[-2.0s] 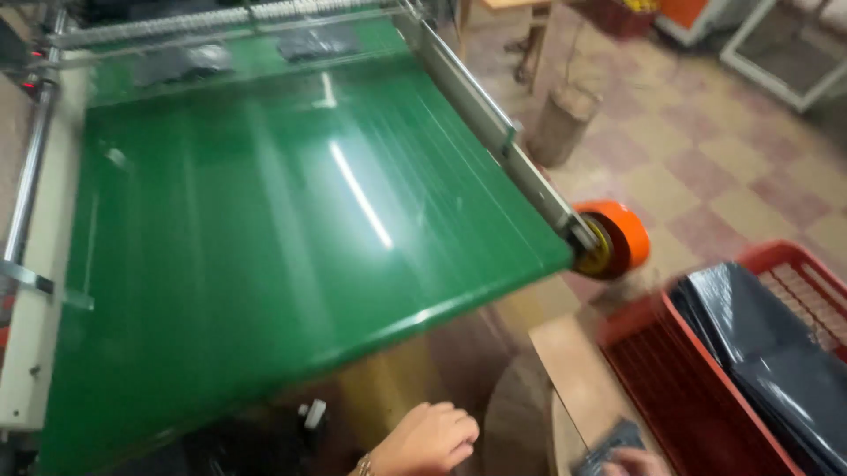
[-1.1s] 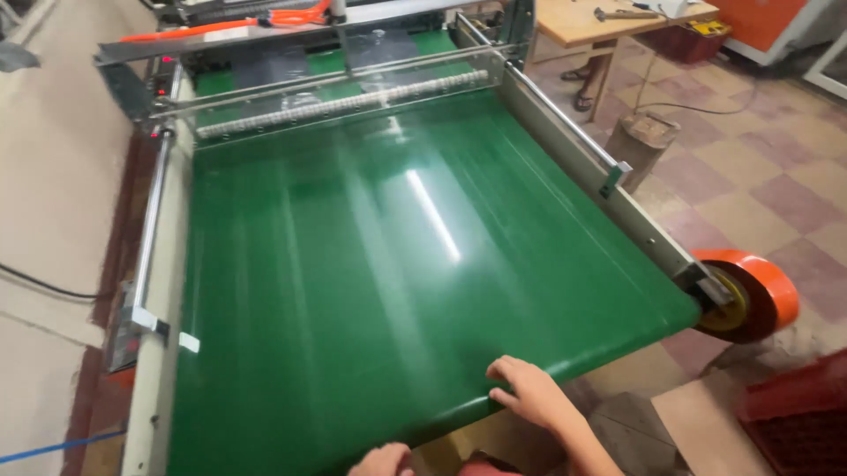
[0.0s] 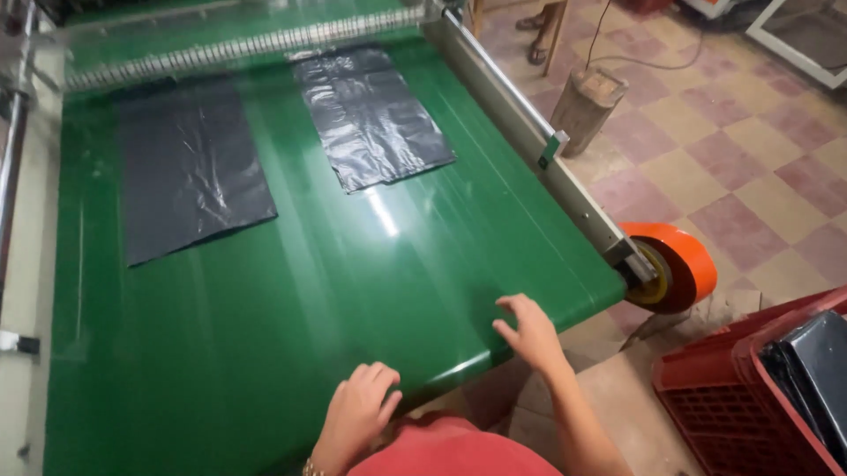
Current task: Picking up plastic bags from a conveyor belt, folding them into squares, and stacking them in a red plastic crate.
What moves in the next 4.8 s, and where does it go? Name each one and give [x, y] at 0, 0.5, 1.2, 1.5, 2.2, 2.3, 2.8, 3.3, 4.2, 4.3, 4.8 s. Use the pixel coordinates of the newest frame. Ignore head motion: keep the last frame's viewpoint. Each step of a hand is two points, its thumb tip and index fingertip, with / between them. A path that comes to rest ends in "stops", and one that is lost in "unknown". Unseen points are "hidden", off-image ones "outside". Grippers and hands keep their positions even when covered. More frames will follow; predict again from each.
dark gray plastic bag: [371, 116] [420, 222] [432, 253] [426, 267] [412, 256] [411, 251] [405, 241] [422, 260] [436, 273] [433, 275] [436, 281]
left hand: [399, 396]/[394, 387] [450, 362]/[436, 310] [439, 363]/[442, 355] [421, 389]/[416, 389] [358, 230]/[350, 231] [355, 231]/[338, 223] [443, 284]/[432, 252] [353, 242]/[395, 256] [436, 282]/[423, 258] [429, 287]/[408, 257] [418, 348]/[423, 318]
right hand: [496, 324]/[499, 305] [517, 280]/[544, 265] [532, 287]/[542, 271] [549, 301]/[540, 297] [452, 219]/[472, 210] [445, 218]/[473, 205] [440, 214]/[464, 199] [475, 226]/[479, 197] [420, 278]/[413, 255] [422, 284]/[422, 252] [428, 344]/[417, 323]

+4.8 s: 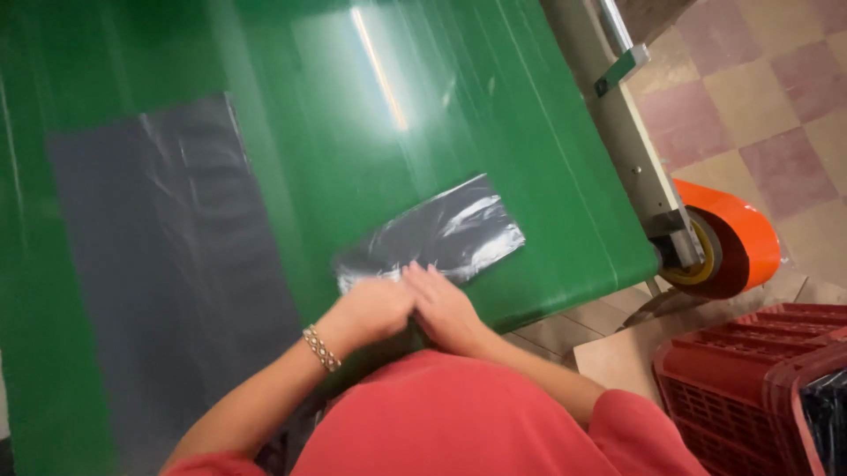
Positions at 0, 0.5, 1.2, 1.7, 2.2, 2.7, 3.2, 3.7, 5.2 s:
dark gray plastic bag: [431, 241] [453, 232] [449, 239] stops
dark gray plastic bag: [172, 278] [172, 278] [219, 251] [244, 243] [248, 191] [259, 208] [249, 204] [244, 237] [276, 248]
left hand: [403, 307]/[412, 276] [422, 220]/[402, 226] [278, 439]/[256, 395] [144, 449]/[139, 430] [47, 170]/[42, 177] [75, 153]/[59, 154] [63, 166]/[143, 171] [84, 238]/[68, 230] [181, 261]/[176, 264]
right hand: [414, 307]/[404, 284] [477, 251]/[474, 247] [316, 407]/[294, 372] [291, 412]/[278, 376] [211, 138]/[214, 128] [220, 130]/[223, 88] [192, 139]/[183, 124] [232, 251]/[218, 239] [252, 276]/[250, 272]

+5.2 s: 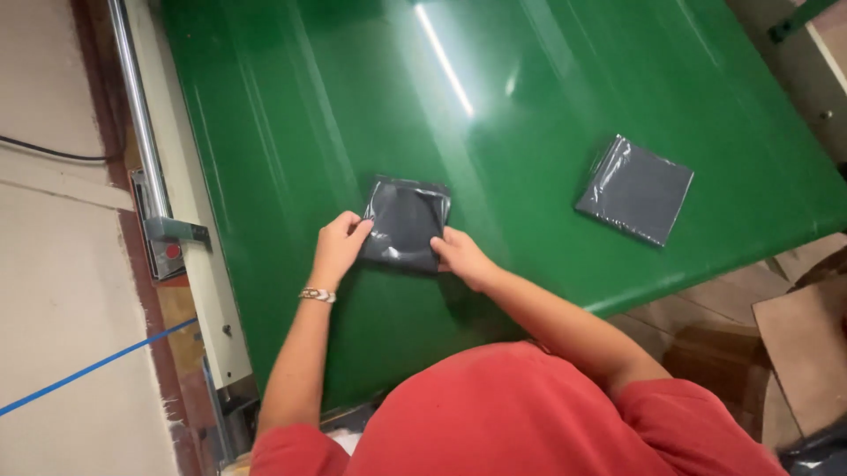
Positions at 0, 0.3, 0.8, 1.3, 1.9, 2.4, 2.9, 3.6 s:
dark gray plastic bag: [635, 190] [635, 190] [635, 190] hidden hidden hidden outside outside
dark gray plastic bag: [404, 225] [406, 223] [506, 212] [640, 183] [637, 185] [692, 212] outside outside
left hand: [371, 224]/[364, 228] [368, 215]/[356, 222] [487, 222]/[463, 213] [612, 164]/[594, 166] [610, 169]/[591, 163] [681, 203]/[667, 186] outside outside
right hand: [428, 238]/[422, 236] [425, 227]/[423, 230] [516, 238]/[532, 213] [662, 208]/[708, 169] [648, 215]/[690, 175] [674, 231]/[750, 189] outside outside

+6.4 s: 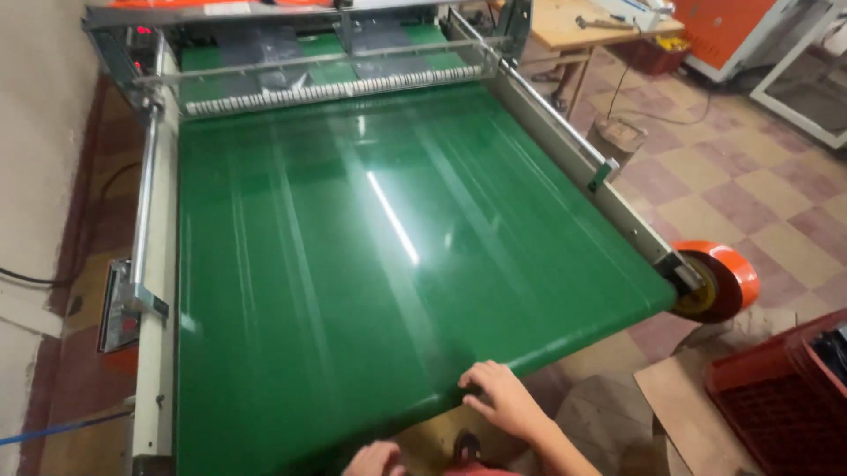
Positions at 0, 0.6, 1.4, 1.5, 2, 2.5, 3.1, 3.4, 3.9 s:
dark gray plastic bag: [384, 46] [384, 46] [512, 229] [517, 244] [518, 233] [475, 212] [465, 209] [470, 200] [479, 202]
left hand: [400, 464]/[398, 450] [463, 396]/[460, 387] [525, 292]/[514, 278] [528, 295]/[515, 272] [522, 304]/[517, 301] [401, 195]/[428, 217] [429, 221]/[421, 224] [464, 212]/[459, 197] [446, 208]/[456, 216]
right hand: [465, 398]/[465, 389] [534, 349]/[534, 341] [578, 308]/[605, 292] [581, 317]/[611, 302] [577, 274]/[578, 284] [504, 166]/[497, 176] [483, 189]/[504, 173] [486, 187]/[502, 176] [506, 173]/[508, 169]

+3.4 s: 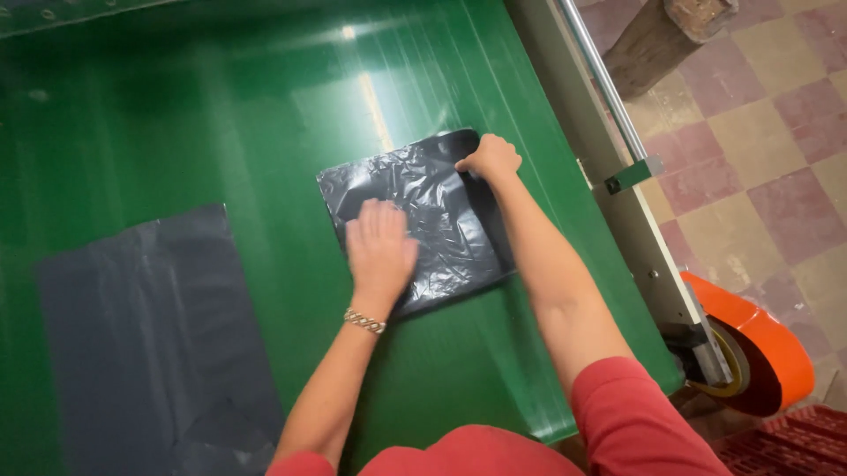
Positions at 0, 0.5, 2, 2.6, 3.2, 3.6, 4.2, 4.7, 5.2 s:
dark gray plastic bag: [417, 222] [425, 241] [447, 257] [469, 288] [459, 292] stops
dark gray plastic bag: [156, 350] [156, 350] [156, 350] [156, 350] [204, 347] [218, 374] [226, 391] [213, 346] [231, 289]
left hand: [406, 241]/[398, 220] [382, 226]/[403, 223] [413, 312]/[405, 318] [432, 281]/[420, 285] [204, 427]/[169, 431] outside outside outside/[170, 473] [94, 391]/[108, 390]
right hand: [457, 171]/[487, 148] [481, 182]/[483, 176] [433, 314]/[424, 269] [485, 305]/[479, 302] [435, 388]/[435, 361] [273, 473]/[264, 432] outside outside [206, 236]/[212, 224]

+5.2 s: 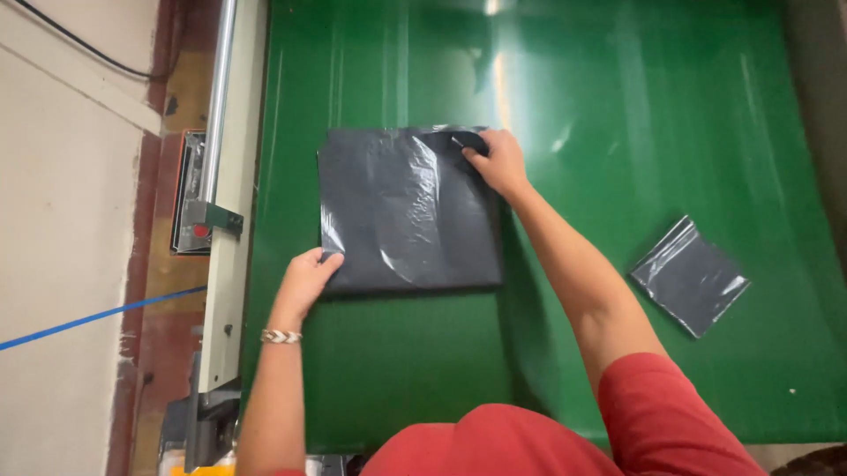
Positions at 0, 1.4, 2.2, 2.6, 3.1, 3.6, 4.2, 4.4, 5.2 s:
dark gray plastic bag: [410, 212] [418, 234] [410, 252] [412, 256] [414, 253] [414, 249] [439, 326] [454, 307] [673, 337]
left hand: [334, 255]/[335, 259] [313, 187]/[371, 195] [250, 235]/[212, 228] [248, 234]/[206, 237] [427, 247]/[415, 211] [374, 286]/[366, 243] [430, 332]/[424, 328] [404, 263]/[423, 294] [620, 284]/[602, 269]
right hand: [466, 152]/[474, 143] [469, 220]/[470, 207] [478, 273]/[471, 273] [480, 280]/[471, 272] [455, 283]/[452, 273] [463, 281]/[459, 268] [422, 364]/[408, 356] [463, 336]/[445, 325] [679, 320]/[724, 310]

